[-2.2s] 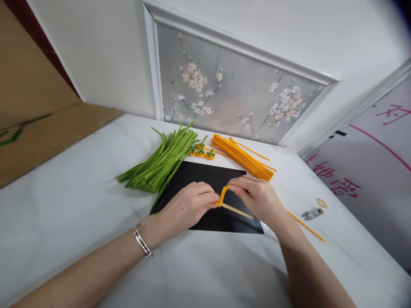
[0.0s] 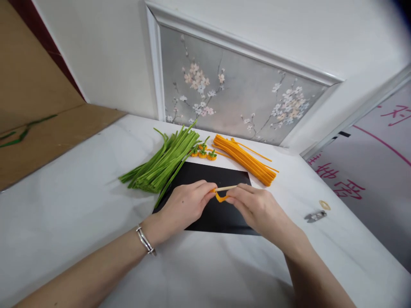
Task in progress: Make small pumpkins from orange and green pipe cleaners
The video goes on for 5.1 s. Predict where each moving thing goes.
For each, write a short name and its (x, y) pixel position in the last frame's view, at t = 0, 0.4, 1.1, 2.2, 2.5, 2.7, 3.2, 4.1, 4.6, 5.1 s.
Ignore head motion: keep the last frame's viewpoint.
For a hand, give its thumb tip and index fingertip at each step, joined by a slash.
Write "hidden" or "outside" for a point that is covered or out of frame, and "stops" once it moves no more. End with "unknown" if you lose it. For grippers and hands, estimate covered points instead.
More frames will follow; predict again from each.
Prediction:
wooden stick: (222, 189) (237, 210) (242, 211) (233, 190) (230, 189) (228, 190) (219, 178) (232, 209) (234, 201) (215, 190)
orange pipe cleaner: (220, 198) (230, 203) (225, 206) (217, 191) (223, 199) (223, 202) (215, 194) (228, 199) (224, 197) (210, 204)
left hand: (212, 193)/(218, 191) (222, 210)/(218, 213) (225, 211)/(228, 202) (218, 197)/(225, 190) (216, 192)/(221, 191) (213, 194)/(219, 195) (209, 184)/(215, 177) (219, 204)/(220, 209) (217, 197)/(227, 189) (204, 189)/(209, 193)
right hand: (230, 198)/(226, 201) (233, 194)/(234, 196) (228, 202)/(240, 213) (224, 193)/(226, 192) (225, 191)/(223, 196) (224, 192)/(221, 200) (220, 205)/(223, 215) (234, 191)/(236, 194) (231, 190)/(235, 202) (216, 215)/(223, 222)

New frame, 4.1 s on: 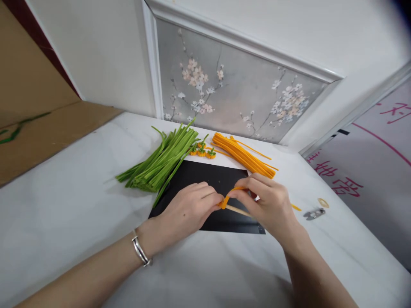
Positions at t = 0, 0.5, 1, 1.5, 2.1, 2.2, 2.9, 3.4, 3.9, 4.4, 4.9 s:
wooden stick: (231, 208) (234, 200) (214, 189) (217, 192) (218, 191) (217, 188) (232, 216) (226, 192) (223, 187) (222, 188) (212, 176)
orange pipe cleaner: (227, 198) (223, 196) (209, 202) (214, 205) (214, 205) (214, 203) (224, 206) (214, 195) (213, 191) (214, 198) (208, 192)
left hand: (218, 203)/(219, 208) (216, 196)/(227, 188) (203, 188)/(208, 191) (205, 194)/(214, 195) (212, 193)/(210, 200) (211, 190)/(210, 196) (216, 217)/(216, 227) (211, 200)/(216, 203) (214, 193)/(218, 192) (212, 193)/(213, 198) (203, 183)/(203, 189)
right hand: (233, 190)/(235, 192) (230, 189)/(234, 201) (215, 214)/(222, 221) (227, 194)/(226, 187) (230, 191)/(229, 188) (229, 197)/(231, 188) (231, 188)/(227, 190) (221, 202)/(220, 210) (221, 198)/(216, 193) (225, 188)/(221, 189) (216, 204)/(220, 213)

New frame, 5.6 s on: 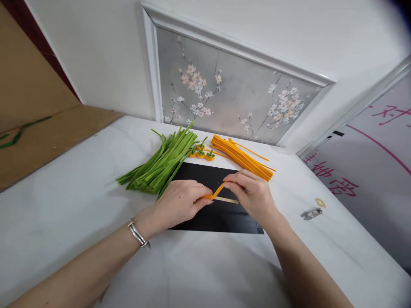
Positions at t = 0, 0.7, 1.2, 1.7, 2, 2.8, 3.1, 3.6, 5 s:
wooden stick: (219, 198) (215, 180) (212, 185) (221, 197) (223, 197) (216, 186) (209, 176) (211, 183) (222, 196)
orange pipe cleaner: (216, 193) (211, 188) (208, 190) (216, 192) (214, 195) (210, 187) (207, 182) (207, 189) (213, 196)
left hand: (210, 200)/(208, 201) (205, 184)/(211, 180) (205, 187)/(210, 185) (214, 198)/(211, 196) (215, 200)/(221, 185) (209, 189)/(216, 187) (204, 181)/(208, 176) (203, 187)/(209, 184) (214, 195)/(218, 195)
right hand: (225, 182)/(222, 182) (213, 200)/(217, 204) (215, 193)/(216, 195) (225, 181)/(219, 180) (223, 187)/(219, 190) (219, 190)/(220, 180) (215, 198)/(213, 202) (214, 193)/(215, 194) (216, 200)/(215, 201)

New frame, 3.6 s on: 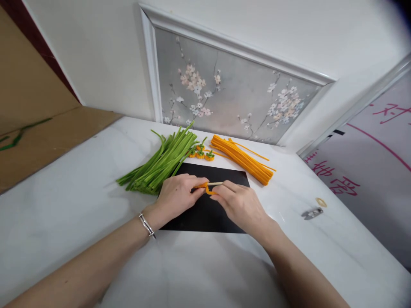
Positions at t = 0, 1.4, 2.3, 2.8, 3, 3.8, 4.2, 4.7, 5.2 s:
wooden stick: (211, 184) (221, 197) (210, 175) (213, 184) (220, 194) (221, 195) (213, 183) (212, 182) (216, 192)
orange pipe cleaner: (207, 189) (213, 197) (203, 180) (209, 187) (215, 194) (214, 195) (210, 188) (209, 186) (214, 192)
left hand: (203, 187)/(209, 184) (214, 196)/(218, 195) (206, 184)/(209, 177) (205, 189)/(211, 186) (212, 196)/(208, 197) (214, 196)/(214, 193) (207, 186)/(209, 186) (205, 187)/(205, 186) (213, 194)/(209, 194)
right hand: (213, 194)/(215, 195) (216, 201)/(215, 202) (217, 197)/(211, 200) (224, 191)/(219, 193) (225, 186)/(221, 188) (221, 196)/(226, 205) (220, 206)/(217, 209) (221, 201)/(221, 208) (224, 189)/(222, 192)

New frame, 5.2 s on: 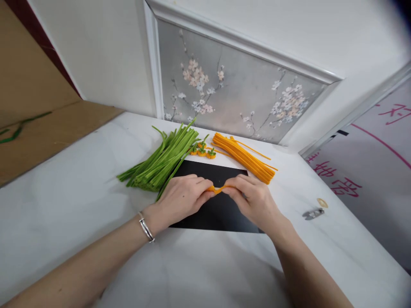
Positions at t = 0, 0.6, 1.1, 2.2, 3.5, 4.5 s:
wooden stick: (216, 190) (224, 196) (220, 189) (218, 181) (225, 200) (215, 180)
orange pipe cleaner: (215, 190) (216, 194) (214, 190) (211, 183) (220, 198) (210, 183)
left hand: (214, 192)/(210, 191) (216, 196)/(218, 188) (213, 191)/(217, 190) (213, 187)/(218, 180) (218, 200)/(211, 202) (208, 187)/(215, 184)
right hand: (225, 187)/(223, 190) (225, 186)/(225, 194) (219, 200)/(218, 190) (221, 190)/(220, 198) (222, 187)/(226, 188) (220, 200)/(222, 210)

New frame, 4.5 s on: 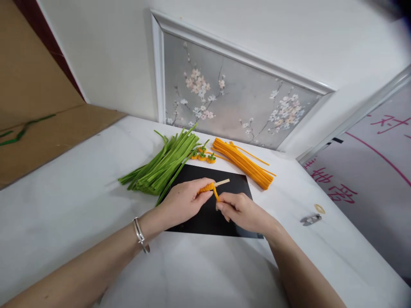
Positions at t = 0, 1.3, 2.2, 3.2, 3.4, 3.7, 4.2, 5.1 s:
wooden stick: (216, 185) (226, 204) (216, 187) (217, 195) (219, 196) (222, 198) (228, 202) (222, 181)
orange pipe cleaner: (211, 187) (220, 201) (210, 189) (215, 195) (217, 198) (219, 199) (224, 201) (213, 188)
left hand: (209, 192)/(216, 188) (219, 203)/(216, 198) (209, 192)/(217, 191) (211, 196)/(212, 200) (212, 197)/(210, 202) (209, 196)/(214, 197) (212, 197)/(222, 195) (218, 195)/(216, 207)
right hand: (221, 204)/(223, 215) (225, 189)/(226, 197) (220, 199)/(220, 200) (218, 194)/(222, 197) (218, 193)/(225, 198) (219, 190)/(225, 196) (221, 196)/(222, 188) (225, 190)/(226, 176)

